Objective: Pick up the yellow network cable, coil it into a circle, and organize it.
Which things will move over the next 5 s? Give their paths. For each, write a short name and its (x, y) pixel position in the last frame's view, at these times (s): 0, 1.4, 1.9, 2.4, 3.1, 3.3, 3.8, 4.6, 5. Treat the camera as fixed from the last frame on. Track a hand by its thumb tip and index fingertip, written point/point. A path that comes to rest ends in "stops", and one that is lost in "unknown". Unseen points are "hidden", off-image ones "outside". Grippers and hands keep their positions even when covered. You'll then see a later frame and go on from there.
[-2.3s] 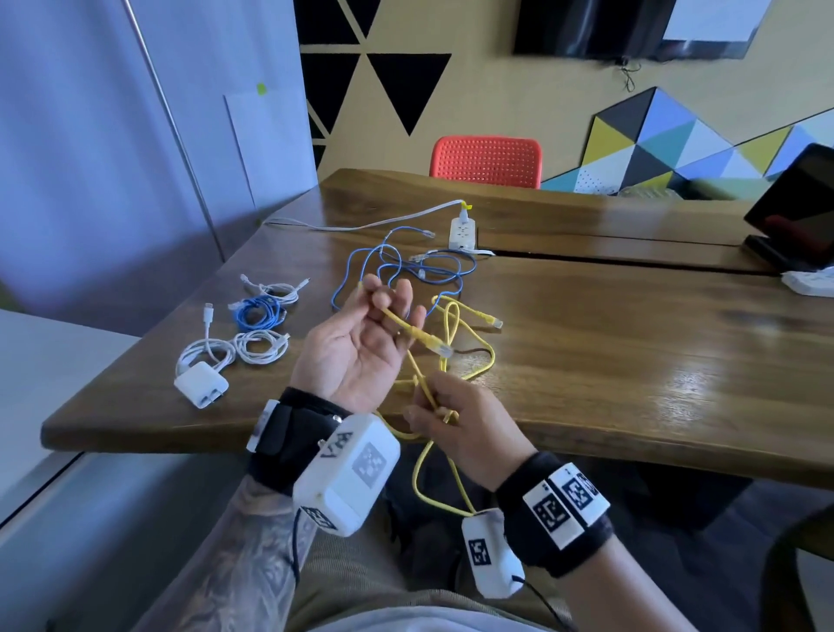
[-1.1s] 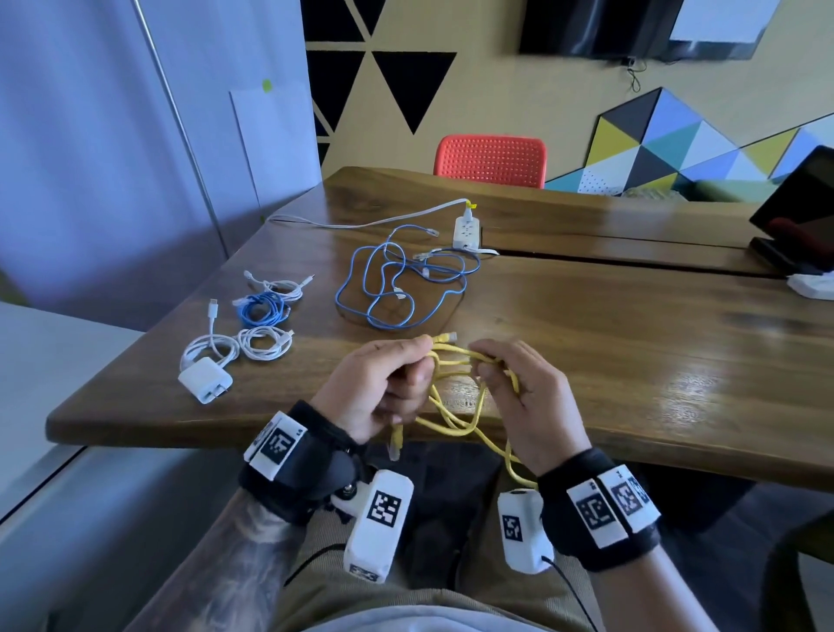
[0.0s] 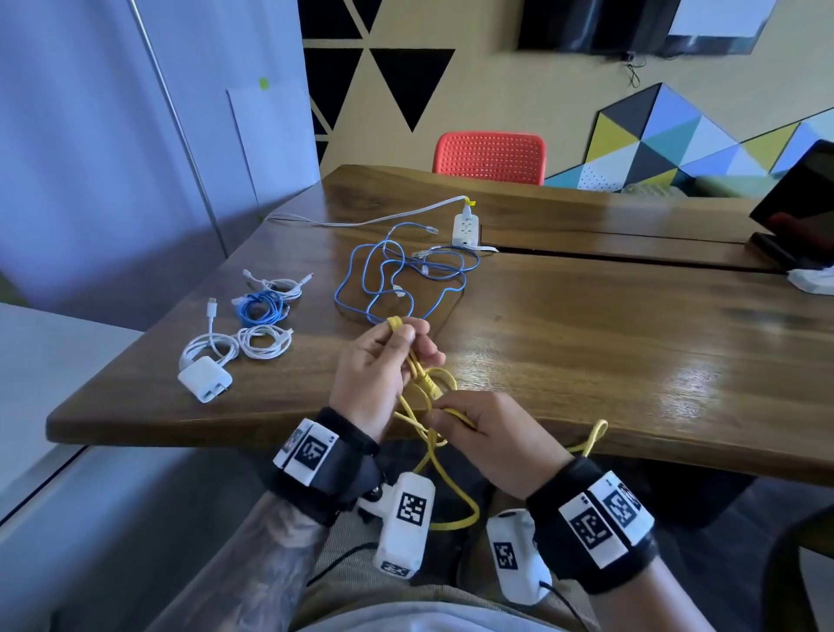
yellow network cable: (427, 397) (462, 395) (444, 401) (452, 410) (431, 388) (423, 372) (433, 366) (462, 393) (468, 371)
left hand: (407, 329)/(427, 332) (456, 342)/(427, 388) (371, 294)/(365, 340) (436, 316)/(415, 365) (412, 286)/(416, 332) (391, 284)/(407, 302) (370, 268)/(394, 269) (464, 346)/(435, 383) (432, 343)/(401, 370)
right hand: (428, 413)/(434, 429) (464, 352)/(448, 331) (534, 334)/(536, 370) (478, 327)/(478, 278) (421, 424)/(465, 325) (427, 379)/(435, 348) (436, 394)/(436, 402) (492, 326)/(489, 355) (551, 293)/(542, 331)

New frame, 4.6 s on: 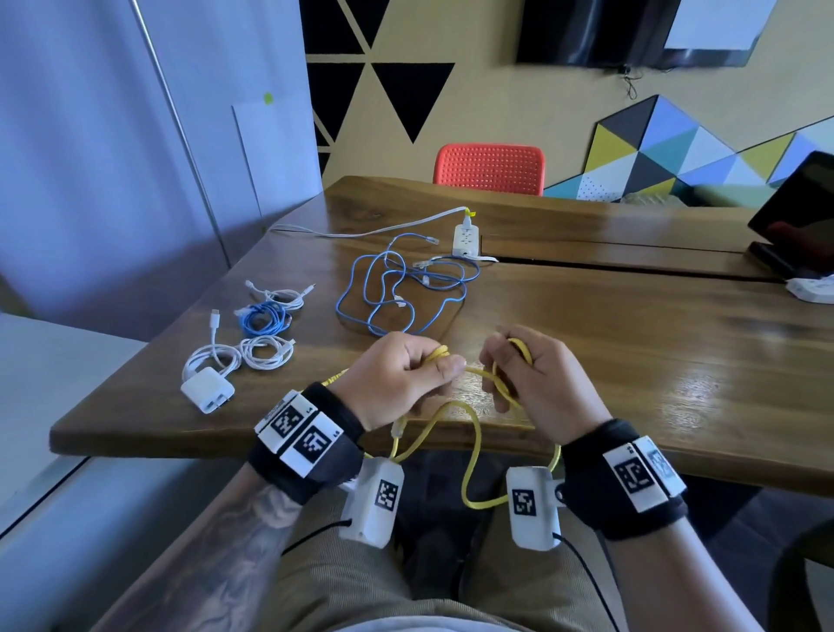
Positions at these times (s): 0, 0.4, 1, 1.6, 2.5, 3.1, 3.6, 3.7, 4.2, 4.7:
yellow network cable: (463, 404) (469, 382) (406, 387) (433, 365) (479, 367) (447, 353) (430, 384) (435, 379) (424, 360) (471, 304)
left hand: (464, 357)/(436, 393) (432, 354)/(402, 381) (411, 310)/(388, 339) (390, 272)/(374, 310) (347, 263)/(343, 296) (351, 254)/(342, 287) (400, 273)/(384, 311) (398, 270)/(387, 307) (363, 249)/(360, 286) (419, 305)/(399, 349)
right hand: (492, 337)/(489, 366) (550, 304)/(542, 342) (494, 352)/(469, 338) (447, 344)/(441, 328) (513, 345)/(500, 333) (475, 375)/(467, 387) (452, 363)/(461, 333) (440, 366)/(451, 336) (435, 368)/(433, 376) (515, 290)/(507, 325)

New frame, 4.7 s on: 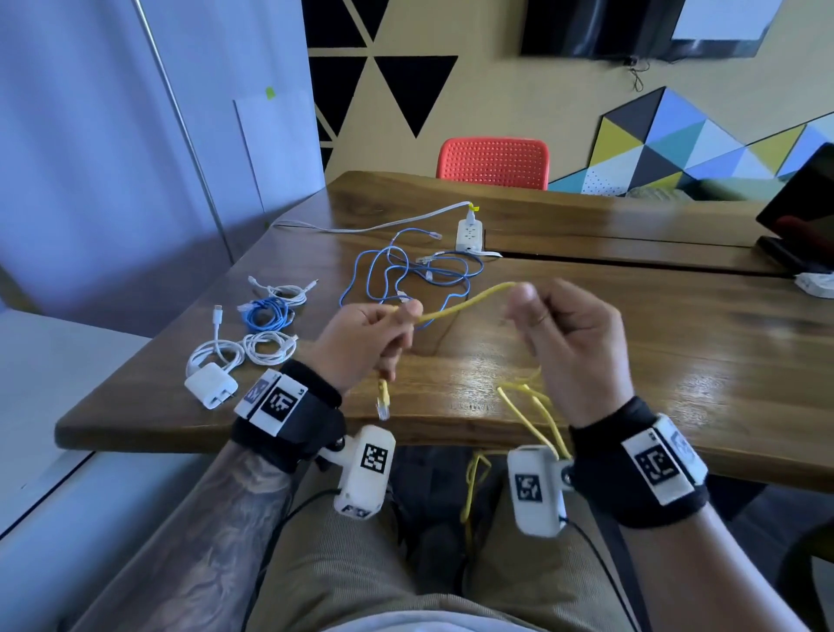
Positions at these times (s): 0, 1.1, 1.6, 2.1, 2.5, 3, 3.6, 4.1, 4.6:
yellow network cable: (476, 300) (440, 362) (470, 331) (423, 358) (423, 372) (450, 352) (441, 341) (423, 293) (446, 366)
left hand: (423, 301)/(402, 345) (427, 358)/(424, 372) (422, 341)/(400, 383) (385, 291)/(403, 291) (415, 316)/(431, 322) (458, 369)/(440, 376) (446, 349)/(434, 360) (458, 375)/(440, 419) (460, 341)/(434, 409)
right hand: (520, 285)/(512, 320) (474, 359)/(462, 333) (480, 350)/(486, 364) (415, 393)/(440, 426) (430, 400)/(455, 413) (478, 343)/(493, 355) (466, 341)/(458, 367) (521, 274)/(497, 277) (476, 306)/(470, 276)

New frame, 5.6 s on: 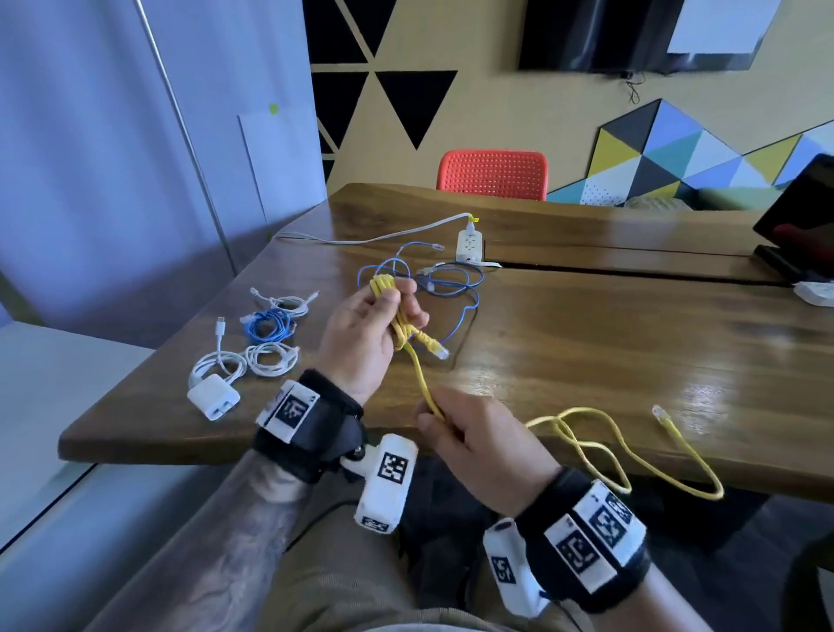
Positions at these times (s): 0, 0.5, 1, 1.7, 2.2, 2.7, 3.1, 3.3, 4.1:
yellow network cable: (417, 365) (443, 363) (397, 341) (431, 369) (410, 354) (440, 364) (414, 333) (411, 340) (457, 365)
left hand: (394, 292)/(413, 293) (444, 344)/(463, 383) (382, 291)/(394, 287) (456, 374)/(426, 398) (434, 364)/(387, 379) (439, 343)/(423, 375) (404, 289)/(428, 288) (411, 315)/(423, 310) (473, 383)/(463, 404)
right hand: (423, 417)/(434, 431) (487, 328)/(471, 318) (432, 424)/(464, 440) (496, 324)/(510, 366) (494, 353)/(508, 367) (508, 327)/(506, 342) (426, 383)/(420, 405) (408, 387)/(430, 423) (486, 317)/(497, 322)

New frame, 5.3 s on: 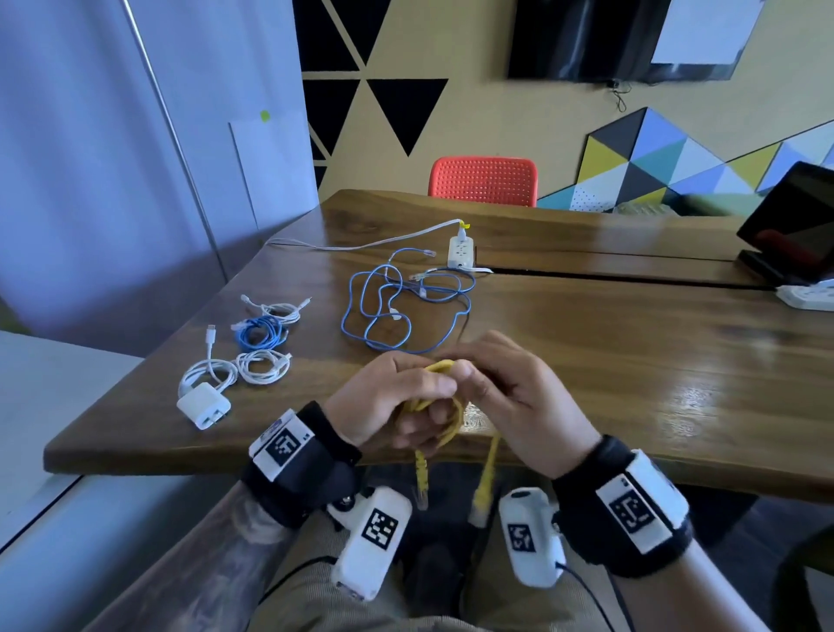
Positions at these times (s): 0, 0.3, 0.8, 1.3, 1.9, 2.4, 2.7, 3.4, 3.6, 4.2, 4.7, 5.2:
yellow network cable: (446, 407) (431, 376) (442, 373) (445, 366) (428, 390) (448, 379) (447, 378) (440, 383) (437, 383) (426, 376) (421, 368) (435, 368)
left hand: (454, 385)/(440, 412) (418, 349)/(407, 382) (462, 379)/(444, 395) (471, 380)/(458, 376) (452, 367)/(425, 376) (455, 310)/(421, 366) (465, 311)/(422, 360) (448, 315)/(445, 372) (443, 316)/(450, 374) (417, 314)/(441, 345) (414, 324)/(435, 355) (425, 323)/(432, 342)
right hand: (451, 369)/(438, 367) (420, 421)/(422, 374) (448, 398)/(438, 378) (447, 386)/(458, 379) (463, 367)/(482, 383) (477, 347)/(473, 369) (495, 336)/(472, 354) (459, 342)/(445, 370) (453, 354)/(460, 386) (462, 365)/(452, 355) (415, 421)/(405, 405) (470, 337)/(477, 333)

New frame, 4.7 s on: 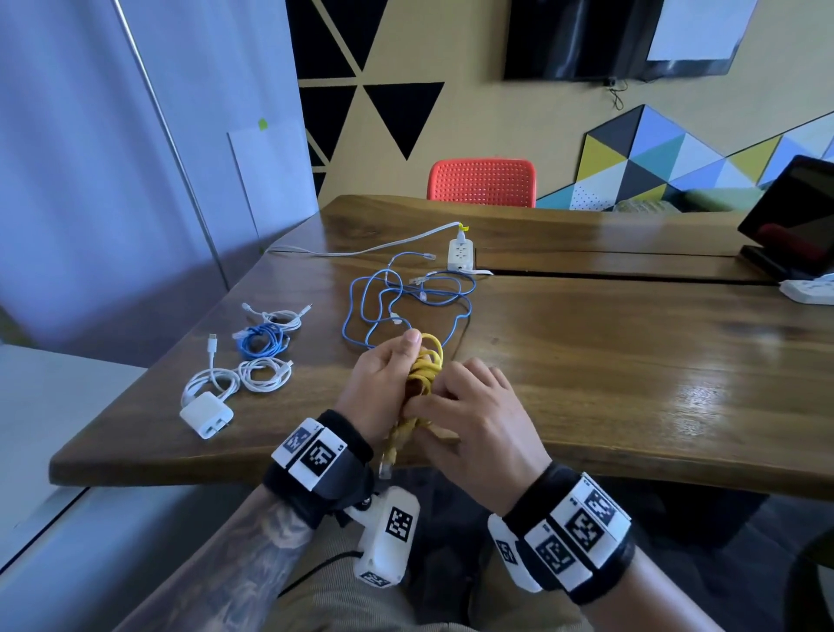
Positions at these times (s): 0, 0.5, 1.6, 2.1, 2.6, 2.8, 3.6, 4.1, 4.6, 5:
yellow network cable: (421, 373) (435, 372) (437, 363) (439, 364) (440, 364) (441, 363) (450, 369) (424, 334) (351, 348) (314, 290)
left hand: (413, 329)/(435, 360) (424, 328)/(431, 347) (436, 340)/(441, 321) (450, 341)/(460, 330) (433, 331)/(438, 314) (439, 337)/(449, 309) (441, 325)/(463, 317) (403, 308)/(406, 296) (335, 340)/(335, 347) (315, 358)/(319, 356)
right hand: (416, 426)/(406, 410) (469, 341)/(476, 337) (444, 347)/(455, 337) (455, 344)/(454, 328) (447, 355)/(453, 324) (444, 364)/(452, 325) (471, 325)/(470, 334) (438, 337)/(432, 337) (352, 337)/(368, 325) (316, 284)/(323, 271)

